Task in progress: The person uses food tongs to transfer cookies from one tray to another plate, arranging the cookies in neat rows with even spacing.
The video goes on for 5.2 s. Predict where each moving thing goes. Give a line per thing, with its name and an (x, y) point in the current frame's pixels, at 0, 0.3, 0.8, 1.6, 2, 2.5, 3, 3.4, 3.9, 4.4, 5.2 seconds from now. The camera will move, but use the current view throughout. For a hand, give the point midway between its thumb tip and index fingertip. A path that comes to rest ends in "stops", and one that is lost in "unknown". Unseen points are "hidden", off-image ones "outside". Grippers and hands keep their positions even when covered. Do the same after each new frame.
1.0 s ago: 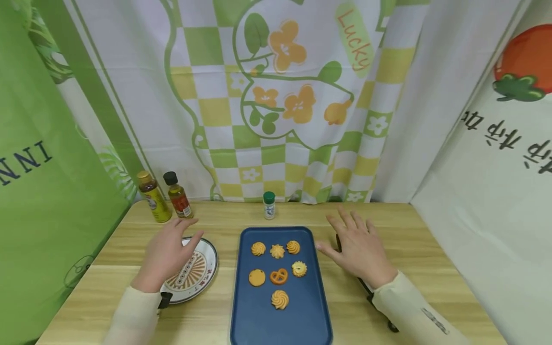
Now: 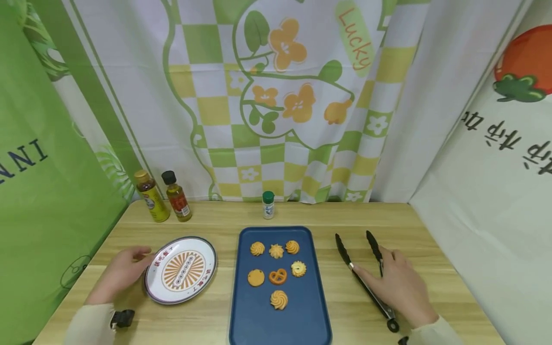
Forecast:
black and steel food tongs: (369, 278) (369, 278) (369, 277) (368, 275) (362, 269) (340, 262) (319, 257) (307, 258) (292, 262) stops
left hand: (159, 250) (158, 257) stops
right hand: (370, 256) (376, 269) (374, 270) (373, 271) (366, 261) (343, 262) (322, 254) (312, 254) (299, 262) (297, 267) (293, 263)

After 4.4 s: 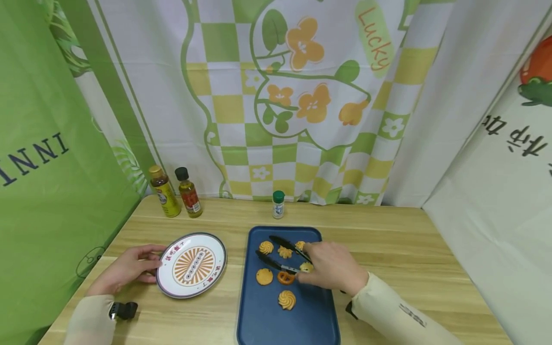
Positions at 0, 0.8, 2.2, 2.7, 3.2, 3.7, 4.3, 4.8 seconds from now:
black and steel food tongs: (302, 265) (300, 263) (251, 256) (226, 258) (215, 259) (215, 262) (229, 265) (254, 267)
swirled golden cookie: (266, 247) (266, 245) (216, 240) (193, 247) (184, 249) stops
right hand: (306, 268) (303, 264) (252, 254) (231, 260) (222, 262) (222, 265) (239, 270) (261, 270)

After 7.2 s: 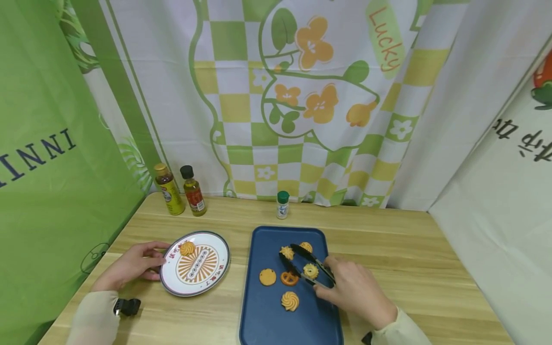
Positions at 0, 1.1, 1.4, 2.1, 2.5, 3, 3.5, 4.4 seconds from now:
black and steel food tongs: (318, 274) (308, 270) (293, 265) (254, 264) (241, 259) (237, 260) (235, 260) (240, 259)
star-shaped golden cookie: (287, 253) (276, 246) (259, 243) (221, 247) (208, 244) (206, 247) stops
right hand: (322, 276) (311, 271) (294, 266) (259, 266) (247, 261) (242, 263) (240, 263) (247, 263)

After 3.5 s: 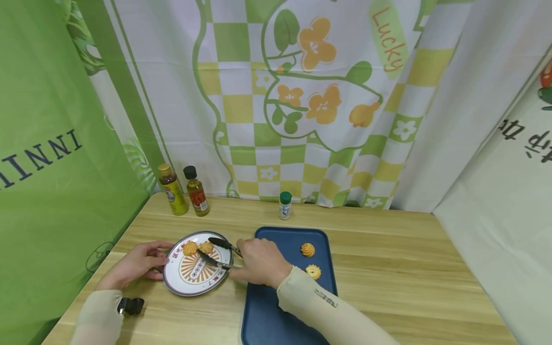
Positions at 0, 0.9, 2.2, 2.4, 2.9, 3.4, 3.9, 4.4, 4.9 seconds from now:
black and steel food tongs: (237, 261) (243, 259) (304, 271) (315, 270) (331, 269) (339, 274) stops
right hand: (242, 263) (249, 263) (308, 271) (317, 271) (331, 271) (339, 273) stops

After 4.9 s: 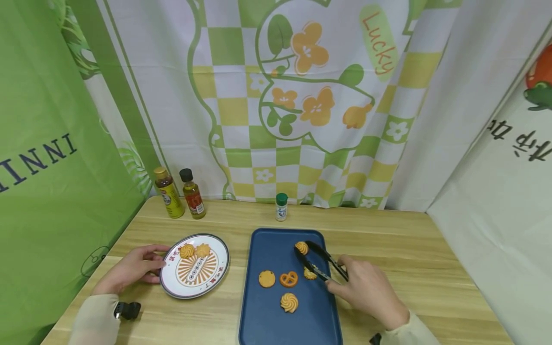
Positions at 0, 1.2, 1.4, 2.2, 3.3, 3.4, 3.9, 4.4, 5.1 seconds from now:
black and steel food tongs: (333, 271) (301, 271) (289, 271) (233, 272) (209, 277) (212, 277) (231, 281) (280, 282) (333, 277)
swirled golden cookie: (301, 247) (269, 248) (257, 247) (200, 253) (179, 266) stops
right hand: (333, 272) (303, 273) (290, 272) (240, 276) (218, 280) (220, 281) (241, 288) (284, 285) (335, 280)

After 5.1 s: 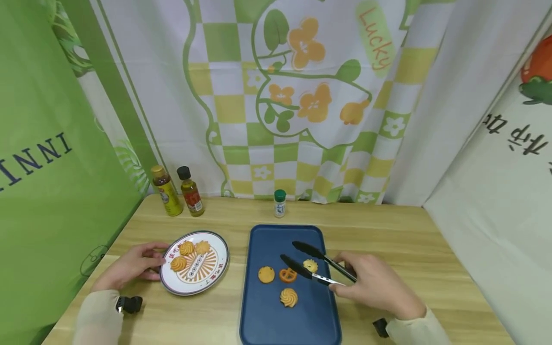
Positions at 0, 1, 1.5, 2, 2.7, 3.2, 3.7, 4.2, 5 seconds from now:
black and steel food tongs: (331, 272) (310, 290) (307, 291) (306, 290) (304, 290) (297, 281) (266, 274) (245, 271) (229, 270)
flat round golden cookie: (267, 274) (267, 274) (267, 274) (266, 277) (263, 277) (255, 267) (225, 264) (205, 265) (194, 265)
right hand: (333, 275) (310, 290) (308, 290) (305, 289) (303, 288) (295, 280) (266, 273) (245, 270) (234, 272)

